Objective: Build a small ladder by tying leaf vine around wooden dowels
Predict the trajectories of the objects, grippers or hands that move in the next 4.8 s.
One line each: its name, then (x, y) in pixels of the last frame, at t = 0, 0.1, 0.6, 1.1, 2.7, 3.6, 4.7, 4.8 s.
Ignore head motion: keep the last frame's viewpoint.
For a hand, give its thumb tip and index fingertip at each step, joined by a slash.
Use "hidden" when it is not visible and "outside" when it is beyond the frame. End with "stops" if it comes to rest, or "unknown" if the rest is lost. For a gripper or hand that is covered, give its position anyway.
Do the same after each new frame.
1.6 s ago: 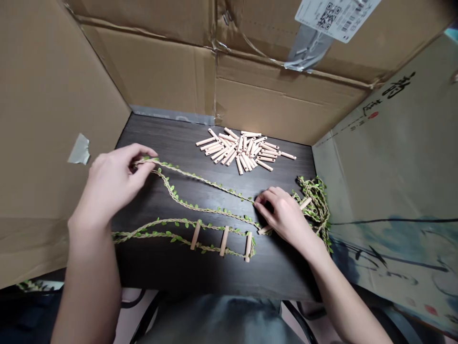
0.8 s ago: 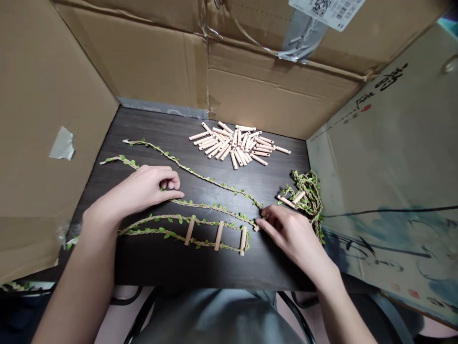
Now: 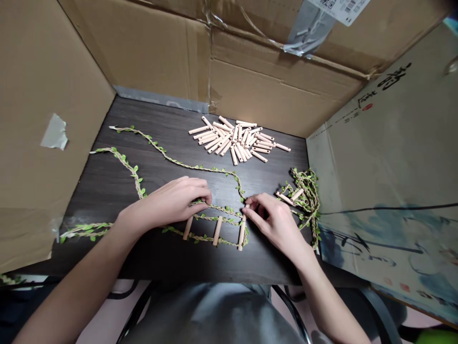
long leafy vine rope: (225, 191) (226, 190) (223, 172) (223, 178) (208, 185) stops
left hand: (210, 204)/(207, 209) (208, 204)/(204, 210) (236, 198)/(239, 198) (237, 198)/(231, 195) (151, 163)/(154, 163) (217, 211)/(221, 214) (218, 233)/(228, 215) (218, 234)/(228, 218)
right hand: (246, 209)/(246, 207) (245, 210)/(245, 208) (244, 201)/(245, 198) (242, 201)/(245, 201) stops

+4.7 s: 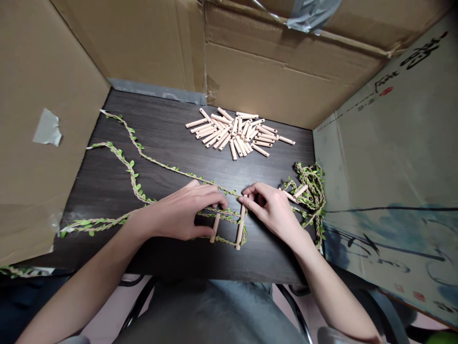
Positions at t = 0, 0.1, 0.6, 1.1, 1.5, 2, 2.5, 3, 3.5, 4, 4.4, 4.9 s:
left hand: (214, 230)/(225, 213) (215, 231)/(225, 215) (218, 239)/(223, 215) (210, 246)/(219, 223) (222, 224)/(222, 211) (222, 222)/(223, 213) (222, 221)/(223, 213) (215, 211)/(216, 211) stops
right hand: (240, 199)/(245, 198) (240, 199)/(245, 198) (240, 199)/(244, 198) (239, 199)/(244, 195) (236, 233)/(247, 211) (240, 230)/(240, 214) (238, 233)/(240, 217) (236, 228)/(239, 214) (236, 231)/(240, 214) (235, 231)/(238, 215) (242, 220)/(239, 213) (236, 211)/(233, 213)

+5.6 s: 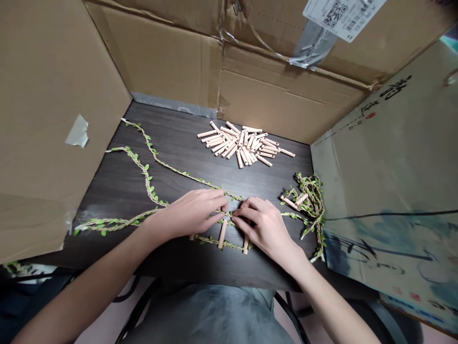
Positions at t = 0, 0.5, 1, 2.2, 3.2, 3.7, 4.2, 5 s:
long leafy vine rope: (213, 187) (212, 187) (218, 193) (228, 191) (230, 187) (232, 188) (228, 188) (213, 185)
left hand: (225, 213)/(223, 214) (229, 213)/(226, 215) (233, 201)/(233, 203) (242, 192)/(240, 198) (238, 198)/(234, 207) (238, 198)/(234, 205) (231, 192)/(230, 183) (167, 178)/(162, 182)
right hand: (234, 218)/(233, 218) (234, 216)/(235, 219) (234, 208)/(235, 211) (240, 202)/(235, 200) (240, 200)/(237, 198) (239, 199)/(242, 192) (240, 199)/(240, 200) (243, 197)/(245, 201)

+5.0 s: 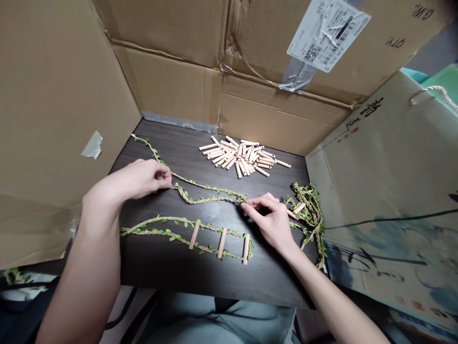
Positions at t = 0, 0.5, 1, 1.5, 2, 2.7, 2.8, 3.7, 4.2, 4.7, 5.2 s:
long leafy vine rope: (213, 194) (211, 196) (227, 196) (225, 196) (227, 195) (231, 200) (232, 200) (233, 201) (231, 207) stops
left hand: (171, 187)/(165, 191) (168, 188)/(167, 180) (216, 215)/(218, 214) (230, 210)/(224, 194) (229, 200)/(222, 200) (236, 206)/(229, 208) (234, 205)/(229, 208) (234, 197)/(242, 192) (233, 203)/(235, 205) (233, 204)/(235, 208) (232, 205)/(232, 209)

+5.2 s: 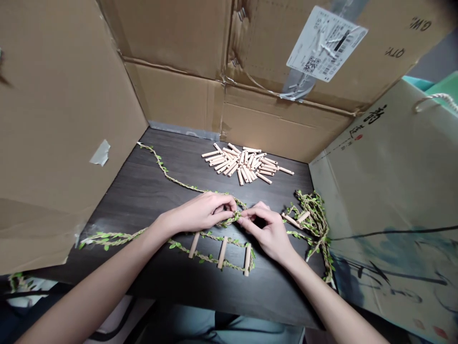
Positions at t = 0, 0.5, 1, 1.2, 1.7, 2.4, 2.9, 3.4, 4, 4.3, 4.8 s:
long leafy vine rope: (231, 218) (229, 218) (230, 211) (225, 208) (231, 215) (231, 217) (228, 215) (233, 222) (232, 224) (227, 203) (232, 204)
left hand: (234, 213)/(234, 217) (231, 210)/(229, 212) (225, 197)/(223, 200) (218, 193)/(217, 196) (231, 210)/(235, 210) (232, 213)/(233, 214) (224, 199)/(227, 199) (232, 214)/(235, 217) (230, 212)/(240, 215) (216, 193)/(226, 192) (226, 211)/(228, 221)
right hand: (238, 219)/(238, 220) (236, 222)/(236, 223) (238, 222)/(238, 222) (238, 223)/(238, 223) (240, 224)/(239, 223) (238, 225)/(238, 224) (236, 229)/(237, 229) (237, 228)/(237, 227) (237, 227)/(237, 226) (240, 225)/(239, 224) (242, 222)/(241, 221)

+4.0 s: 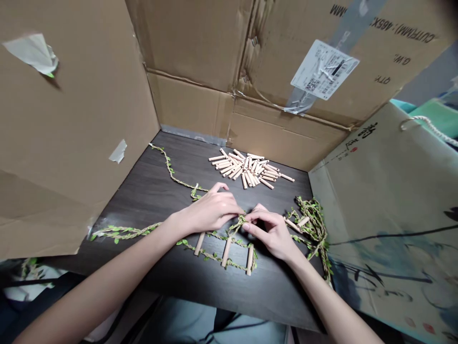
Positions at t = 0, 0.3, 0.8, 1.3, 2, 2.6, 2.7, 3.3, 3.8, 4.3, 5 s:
long leafy vine rope: (238, 223) (234, 202) (238, 204) (238, 205) (236, 211) (238, 210) stops
left hand: (236, 212)/(245, 216) (223, 193)/(232, 193) (232, 210)/(233, 220) (233, 209)/(220, 216) (240, 214)/(237, 215) (240, 215)/(238, 214) (241, 214)/(238, 214) (243, 213)/(247, 213) (243, 216)/(242, 217) (238, 216)/(238, 219) (239, 217)/(234, 219)

